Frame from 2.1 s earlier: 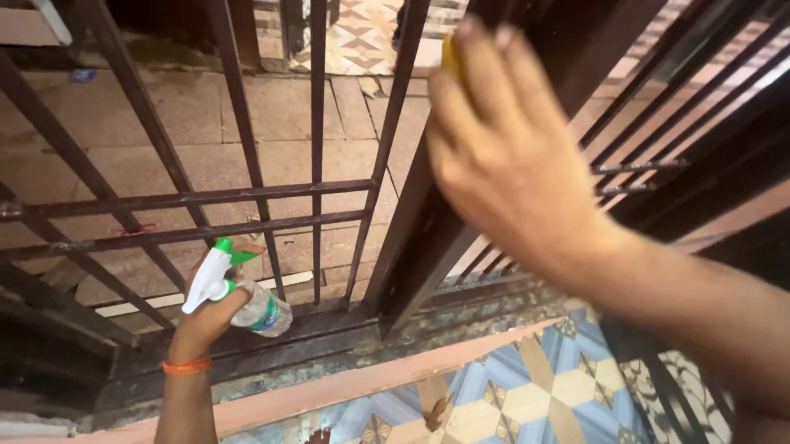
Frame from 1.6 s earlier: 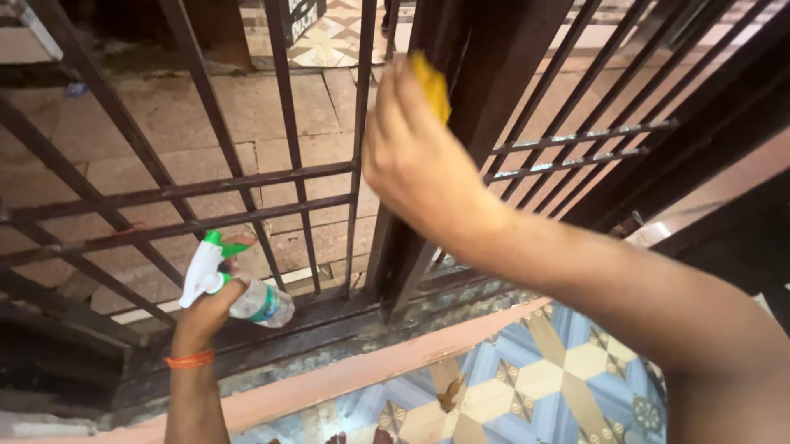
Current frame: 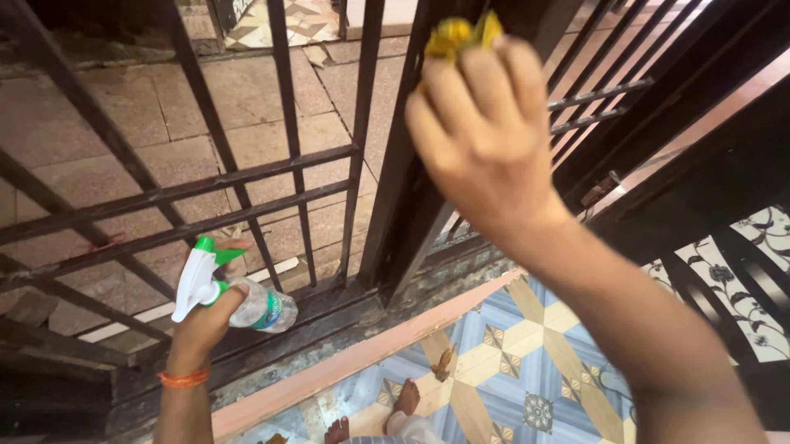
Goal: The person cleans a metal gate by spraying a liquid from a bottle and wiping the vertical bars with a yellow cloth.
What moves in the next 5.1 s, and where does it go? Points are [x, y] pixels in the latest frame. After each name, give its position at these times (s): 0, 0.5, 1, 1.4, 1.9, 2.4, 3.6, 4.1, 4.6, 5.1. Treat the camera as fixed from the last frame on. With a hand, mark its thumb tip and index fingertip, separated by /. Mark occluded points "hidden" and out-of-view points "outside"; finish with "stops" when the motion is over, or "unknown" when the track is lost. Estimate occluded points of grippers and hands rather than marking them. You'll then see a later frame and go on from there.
clear spray bottle with white and green trigger: [239, 296] [262, 319] [348, 154] [354, 162] [349, 184] [348, 178] [332, 197] [332, 196] [338, 192] [340, 203]
yellow cloth: [462, 37] [421, 146] [430, 152] [462, 83] [444, 137] [418, 180] [402, 199] [394, 198] [391, 242] [386, 235]
left hand: [244, 287]/[245, 248] [277, 299]/[254, 237] [366, 152]/[384, 98] [370, 156]/[393, 90] [366, 191]/[388, 84] [366, 175]/[392, 101] [354, 198]/[370, 99] [353, 198]/[376, 102] [358, 198]/[385, 97] [364, 201]/[362, 173]
right hand: [438, 104]/[436, 92] [411, 195]/[415, 186] [420, 198]/[424, 184] [445, 153]/[445, 139] [429, 182]/[426, 169] [417, 228]/[403, 208] [394, 243]/[391, 229] [388, 251]/[382, 231] [385, 275]/[388, 266] [389, 275]/[387, 267]

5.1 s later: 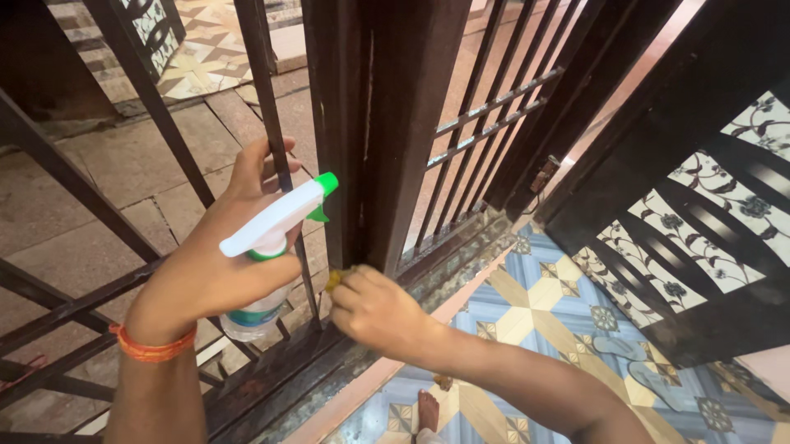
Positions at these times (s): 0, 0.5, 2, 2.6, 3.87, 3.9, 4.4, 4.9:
clear spray bottle with white and green trigger: [265, 269] [269, 263] [268, 246] [278, 243] [364, 325] [360, 327] [317, 335] [331, 307]
yellow cloth: [337, 280] [341, 270] [342, 304] [343, 275] hidden hidden [360, 325] [403, 280]
left hand: [293, 259]/[284, 230] [281, 263]/[292, 139] [288, 257]/[285, 223] [298, 252]/[294, 222] [373, 323]/[373, 281] [368, 328]/[368, 285] [331, 332]/[336, 286] [342, 308]/[355, 265]
right hand: [349, 322]/[346, 313] [349, 309]/[347, 299] [353, 333]/[354, 325] [348, 313]/[347, 303] [351, 345]/[337, 335] [349, 348]/[336, 338] [362, 349]/[361, 348] [393, 307]/[389, 302]

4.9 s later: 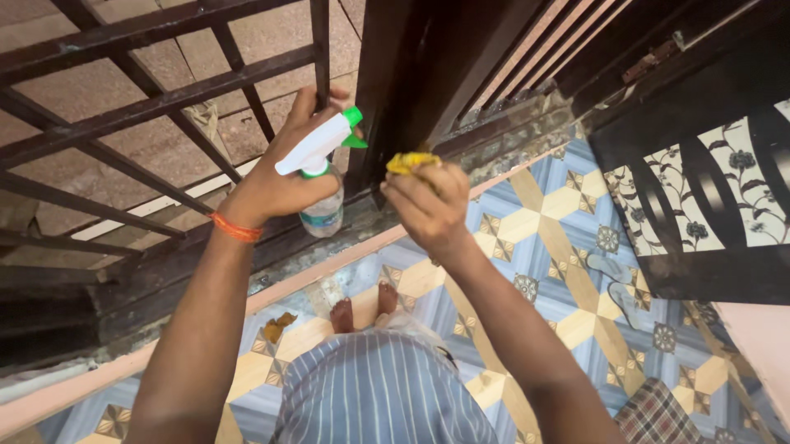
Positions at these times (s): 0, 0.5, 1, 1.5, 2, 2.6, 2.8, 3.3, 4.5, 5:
clear spray bottle with white and green trigger: [318, 176] [328, 183] [359, 171] [367, 153] [367, 160] [361, 174] [354, 173] [363, 160] [373, 173] [374, 171]
yellow cloth: [411, 164] [412, 198] [442, 166] [462, 113] [434, 152] [482, 68] [453, 104] [492, 33] [500, 47] outside
left hand: [332, 181]/[355, 132] [339, 183]/[359, 132] [358, 165]/[334, 85] [367, 149]/[363, 93] [368, 153]/[357, 103] [357, 136]/[354, 115] [352, 136]/[350, 110] [362, 126]/[355, 104] [353, 133]/[338, 107] [354, 139]/[342, 115]
right hand: [392, 192]/[388, 186] [417, 208]/[416, 200] [452, 158]/[449, 144] [468, 117]/[477, 98] [437, 159]/[438, 149] [488, 87]/[498, 62] [457, 105]/[461, 85] [499, 49]/[506, 22] [487, 57]/[505, 49] outside

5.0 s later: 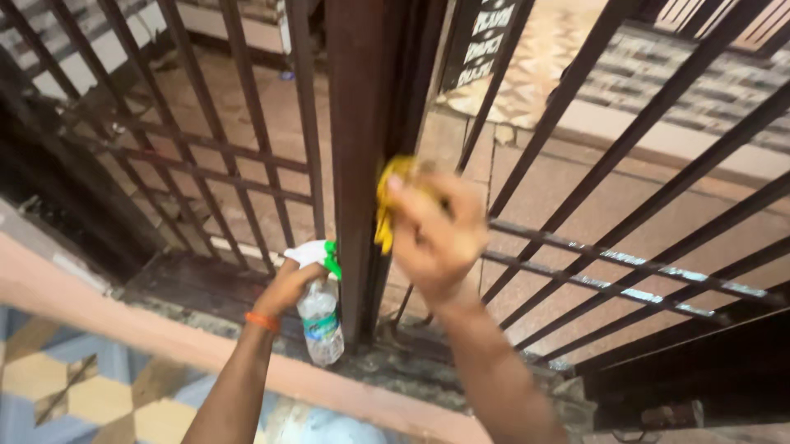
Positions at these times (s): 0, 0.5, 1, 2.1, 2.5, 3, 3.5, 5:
clear spray bottle with white and green trigger: [318, 300] [314, 289] [341, 327] [322, 272] [321, 271] [311, 267] [302, 270] [306, 274]
yellow cloth: [397, 200] [384, 256] [416, 192] [403, 217] [410, 221] [390, 239] [401, 144] [381, 265]
left hand: [322, 269]/[332, 252] [315, 266]/[328, 229] [353, 313]/[369, 300] [335, 260]/[342, 239] [333, 265]/[342, 236] [323, 257]/[327, 239] [318, 252]/[321, 236] [315, 254]/[323, 238]
right hand: [407, 201]/[396, 190] [383, 263]/[378, 260] [414, 189]/[418, 183] [404, 220]/[407, 218] [418, 220]/[416, 218] [393, 245]/[387, 241] [401, 150]/[397, 133] [385, 260]/[376, 257]

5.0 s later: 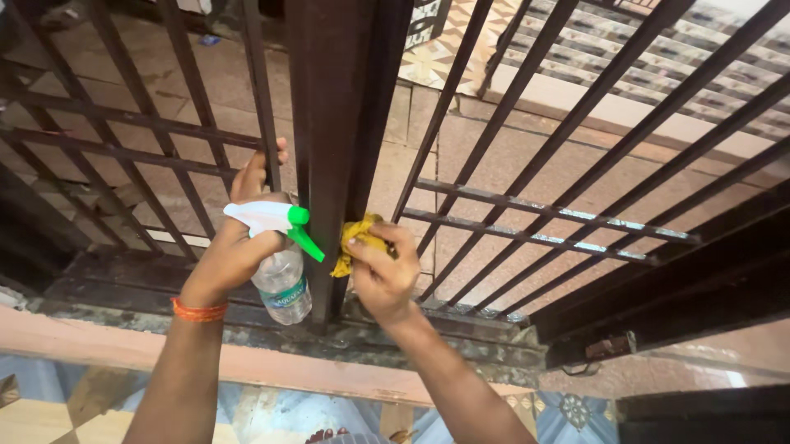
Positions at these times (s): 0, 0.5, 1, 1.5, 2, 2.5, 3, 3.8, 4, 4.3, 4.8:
yellow cloth: [359, 244] [352, 183] [345, 204] [356, 218] [353, 105] [338, 255] [357, 205] [366, 247] [360, 259] [345, 298] [349, 260]
left hand: [286, 239]/[292, 221] [297, 238]/[304, 211] stops
right hand: [361, 238]/[354, 236] [351, 184]/[346, 178] [348, 193]/[333, 187] [360, 217]/[356, 213] [358, 113]/[348, 98] [337, 255]/[332, 253] [357, 199]/[350, 201] [363, 248]/[365, 244] [362, 253]/[365, 251] [347, 295]/[352, 287] [346, 258]/[358, 256]

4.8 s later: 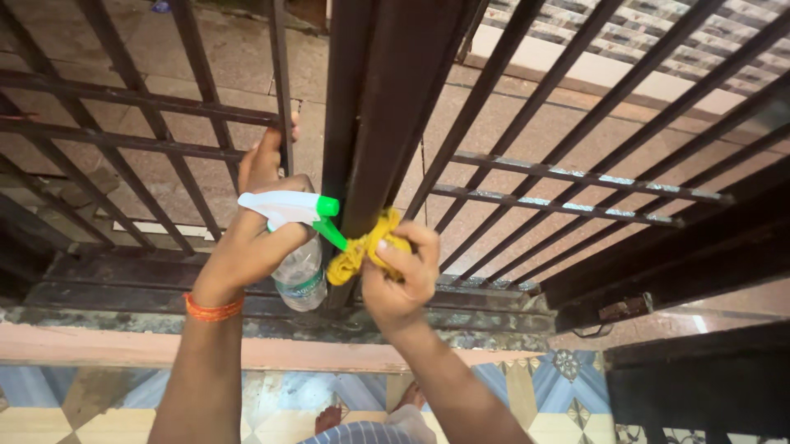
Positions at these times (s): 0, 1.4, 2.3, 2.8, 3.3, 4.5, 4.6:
yellow cloth: [369, 247] [350, 291] [347, 292] [353, 287] [359, 285] [364, 270] [357, 282]
left hand: [312, 227]/[308, 213] [302, 227]/[306, 208] [299, 232]/[298, 218] [303, 237]/[294, 225] [303, 230]/[299, 220] [312, 234]/[310, 216] [310, 237]/[304, 219]
right hand: [364, 243]/[380, 242] [352, 290]/[351, 285] [345, 290]/[351, 287] [345, 296]/[344, 298] [356, 289]/[361, 283] [350, 284]/[372, 275] [342, 289]/[360, 282]

